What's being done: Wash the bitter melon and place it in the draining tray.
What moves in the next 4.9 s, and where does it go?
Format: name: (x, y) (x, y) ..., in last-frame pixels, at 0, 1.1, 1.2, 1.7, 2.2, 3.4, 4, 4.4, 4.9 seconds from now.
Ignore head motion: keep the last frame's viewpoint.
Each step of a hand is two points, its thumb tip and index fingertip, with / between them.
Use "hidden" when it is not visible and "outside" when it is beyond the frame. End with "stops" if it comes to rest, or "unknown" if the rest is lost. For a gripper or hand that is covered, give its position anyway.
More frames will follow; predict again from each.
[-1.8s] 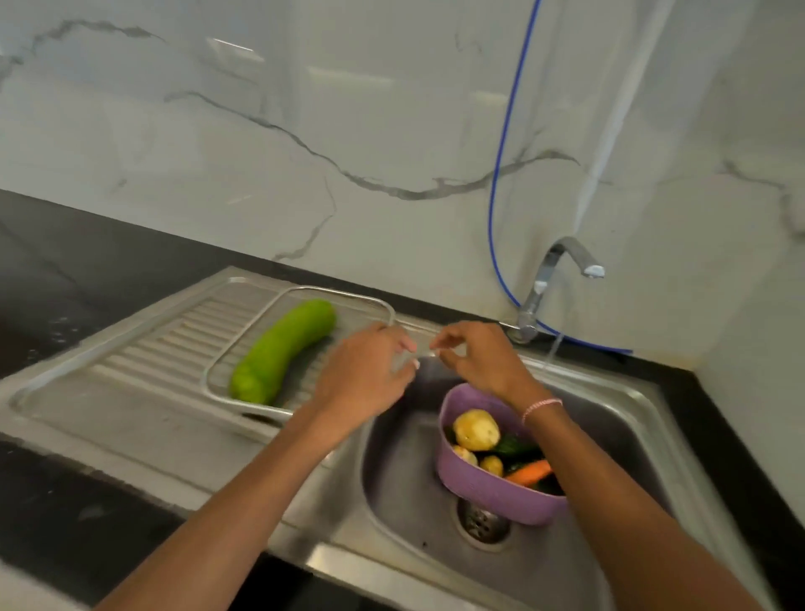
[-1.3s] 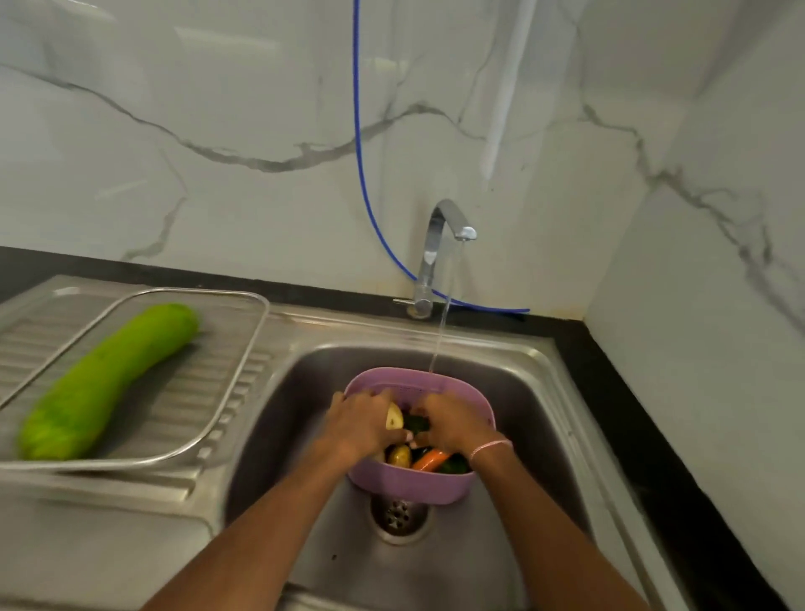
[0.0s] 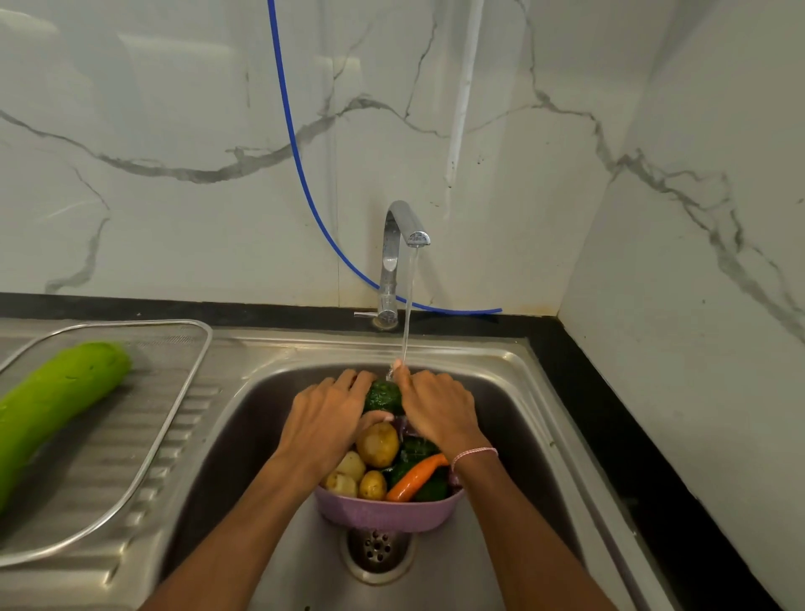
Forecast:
dark green bitter melon: (382, 398) (387, 394) (389, 390) (402, 389) (396, 394) (414, 394) (392, 380) (373, 372) (374, 392)
left hand: (394, 407)/(370, 388) (388, 393)/(382, 397) (389, 398)/(390, 389) (399, 387)/(413, 387) (397, 431)/(406, 398) (420, 416)/(408, 445) (360, 373)/(364, 372) (348, 374)/(348, 351) (363, 378)/(361, 363)
right hand: (400, 362)/(409, 399) (401, 365)/(393, 358) (402, 362)/(398, 349) (422, 353)/(410, 345) (419, 353)/(411, 345) (434, 344)/(413, 364) (402, 376)/(410, 361) (413, 378)/(412, 364) (375, 421)/(379, 378)

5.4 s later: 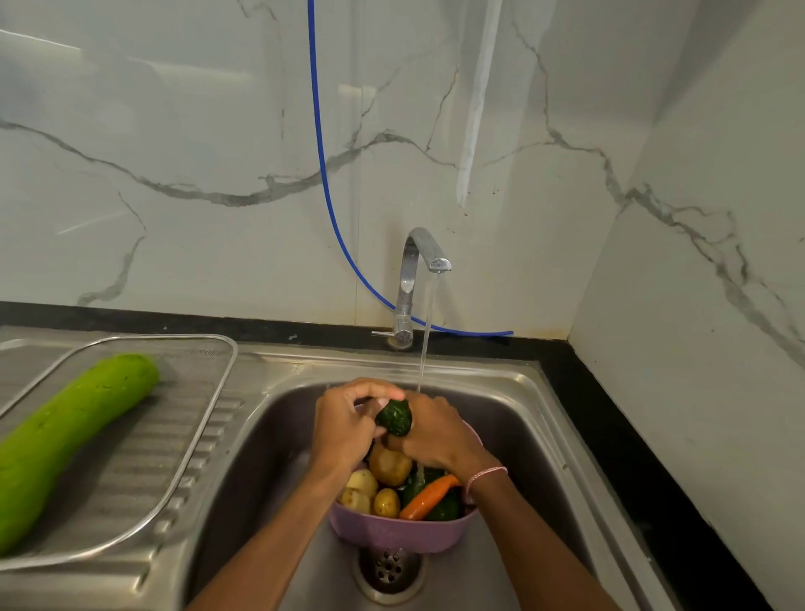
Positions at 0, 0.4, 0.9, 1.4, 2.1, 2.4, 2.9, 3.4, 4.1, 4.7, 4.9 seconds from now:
dark green bitter melon: (396, 418) (409, 408) (417, 403) (413, 420) (408, 399) (408, 390) (412, 386) (421, 386) (416, 386) (406, 377) (378, 395)
left hand: (381, 403)/(401, 396) (402, 396)/(402, 375) (420, 428)/(403, 363) (412, 410)/(428, 393) (430, 416)/(422, 428) (414, 401)/(404, 396) (406, 401)/(404, 417) (410, 393)/(412, 431) (398, 382)/(418, 421) (394, 408)/(379, 405) (368, 371)/(387, 377)
right hand: (377, 439)/(383, 412) (400, 367)/(393, 370) (427, 352)/(416, 370) (416, 360)/(419, 359) (407, 352)/(400, 359) (419, 350)/(408, 361) (412, 361)/(404, 369) (411, 361)/(405, 368) (398, 372)/(397, 368) (422, 353)/(394, 390) (386, 378)/(370, 393)

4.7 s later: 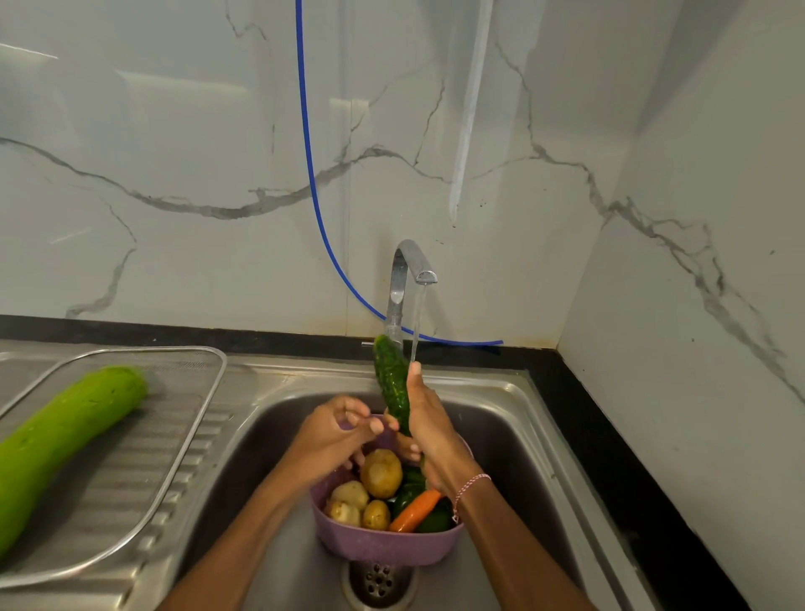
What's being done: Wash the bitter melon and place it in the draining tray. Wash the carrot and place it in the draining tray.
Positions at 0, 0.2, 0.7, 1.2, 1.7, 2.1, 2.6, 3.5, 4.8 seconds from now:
dark green bitter melon: (395, 388) (368, 406) (374, 405) (362, 414) (354, 405) (361, 374) (286, 413) (97, 467) (94, 485)
orange carrot: (415, 511) (415, 511) (415, 511) (415, 511) (415, 511) (415, 511) (415, 511) (415, 511) (410, 433)
left hand: (383, 419)/(369, 416) (357, 382)/(377, 388) (359, 410)/(341, 378) (362, 421)/(371, 378) (345, 405)/(382, 367) (345, 384)/(383, 347) (273, 447)/(266, 407) (60, 503)/(66, 462) (401, 448)/(405, 429)
right hand: (410, 364)/(384, 401) (376, 389)/(360, 404) (413, 420)/(413, 401) (424, 462)/(422, 460) (395, 419)/(389, 414) (380, 377)/(381, 358) (308, 419)/(314, 375) (101, 435)/(136, 407) (418, 423)/(411, 427)

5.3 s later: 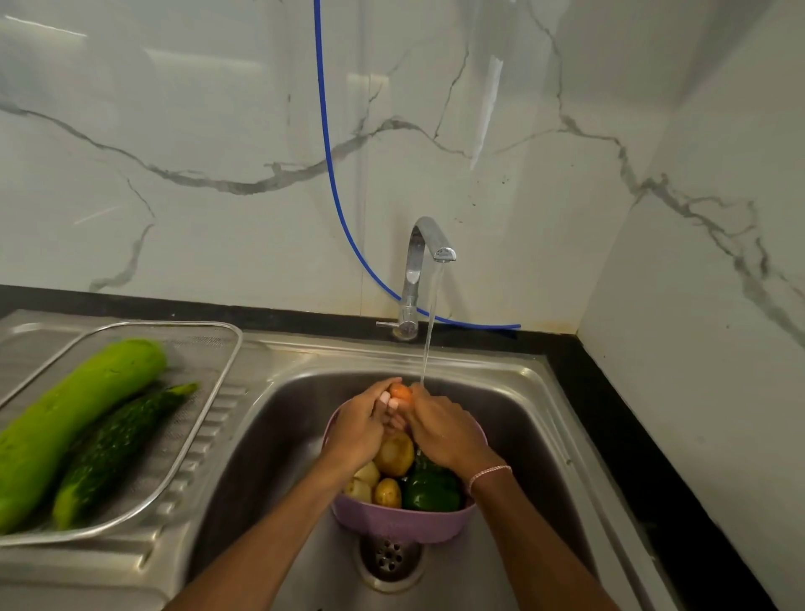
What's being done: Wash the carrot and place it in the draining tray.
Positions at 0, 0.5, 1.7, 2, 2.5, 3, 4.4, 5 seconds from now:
orange carrot: (401, 394) (422, 396) (405, 419) (417, 401) (420, 399) (407, 404) (372, 413) (349, 396)
left hand: (385, 392)/(400, 382) (406, 411)/(416, 383) (393, 416)/(398, 406) (386, 405)/(382, 386) (408, 413)/(416, 401) (398, 413)/(395, 397) (376, 403)/(374, 383) (346, 409)/(341, 378)
right hand: (403, 405)/(408, 388) (410, 390)/(412, 382) (410, 433)/(390, 401) (402, 406)/(416, 411) (409, 392)/(409, 367) (407, 413)/(411, 399) (415, 431)/(417, 429) (399, 408)/(391, 406)

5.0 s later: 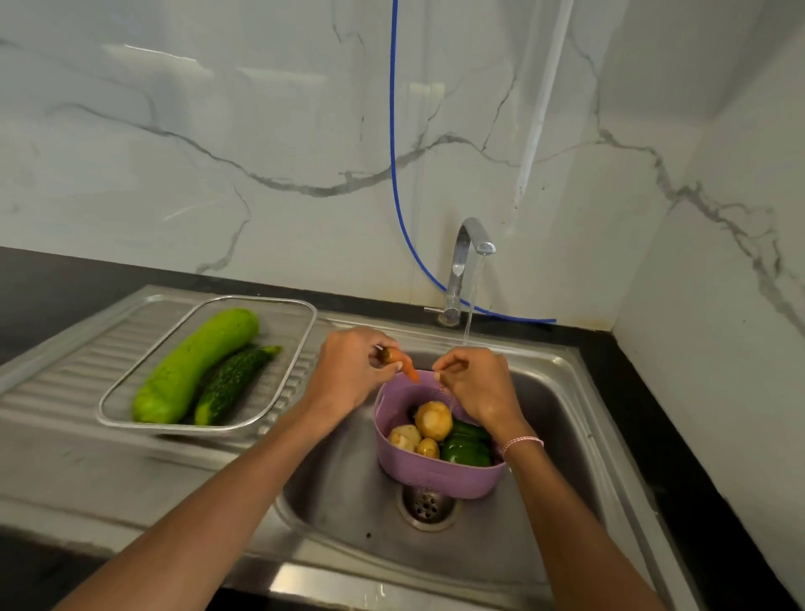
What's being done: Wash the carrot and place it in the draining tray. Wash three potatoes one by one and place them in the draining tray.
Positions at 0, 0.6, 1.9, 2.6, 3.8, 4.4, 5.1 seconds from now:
orange carrot: (400, 360) (240, 332) (245, 399) stops
large yellow potato: (433, 420) (433, 420) (433, 420) (433, 420) (447, 384) (443, 372) (448, 373)
left hand: (398, 368)/(395, 344) (230, 352)/(211, 341) (418, 400)/(428, 402) (411, 381)/(417, 370) (443, 385)/(446, 379) (434, 367)/(442, 365) (432, 365)/(438, 352)
right hand: (441, 375)/(434, 371) (275, 332)/(254, 319) (454, 461)/(462, 442) (449, 414)/(429, 403) (448, 363)/(438, 366) (440, 361)/(437, 356) (444, 355)/(439, 354)

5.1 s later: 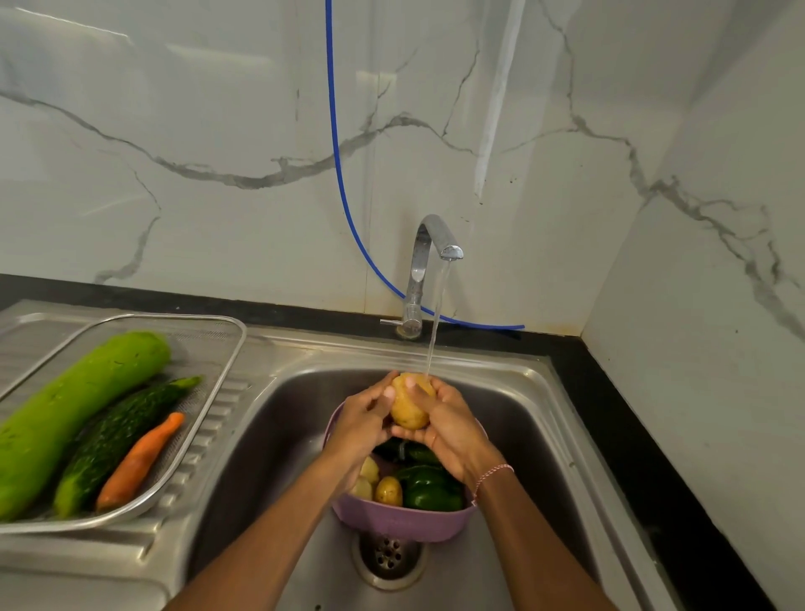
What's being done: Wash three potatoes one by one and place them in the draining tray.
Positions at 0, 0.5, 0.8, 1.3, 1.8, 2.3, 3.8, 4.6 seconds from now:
large yellow potato: (411, 401) (413, 395) (415, 403) (410, 400) (418, 397) (412, 389) (394, 402) (394, 414)
left hand: (392, 391)/(399, 373) (412, 397)/(411, 377) (419, 387)/(416, 370) (404, 394)/(412, 402) (416, 403)/(421, 399) (395, 389)/(411, 389) (381, 389)/(390, 381) (392, 392)/(402, 402)
right hand: (405, 379)/(400, 376) (415, 378)/(404, 376) (422, 378)/(392, 414) (421, 373)/(411, 388) (420, 365)/(410, 369) (414, 380)/(404, 359) (397, 399)/(393, 372) (401, 393)/(385, 388)

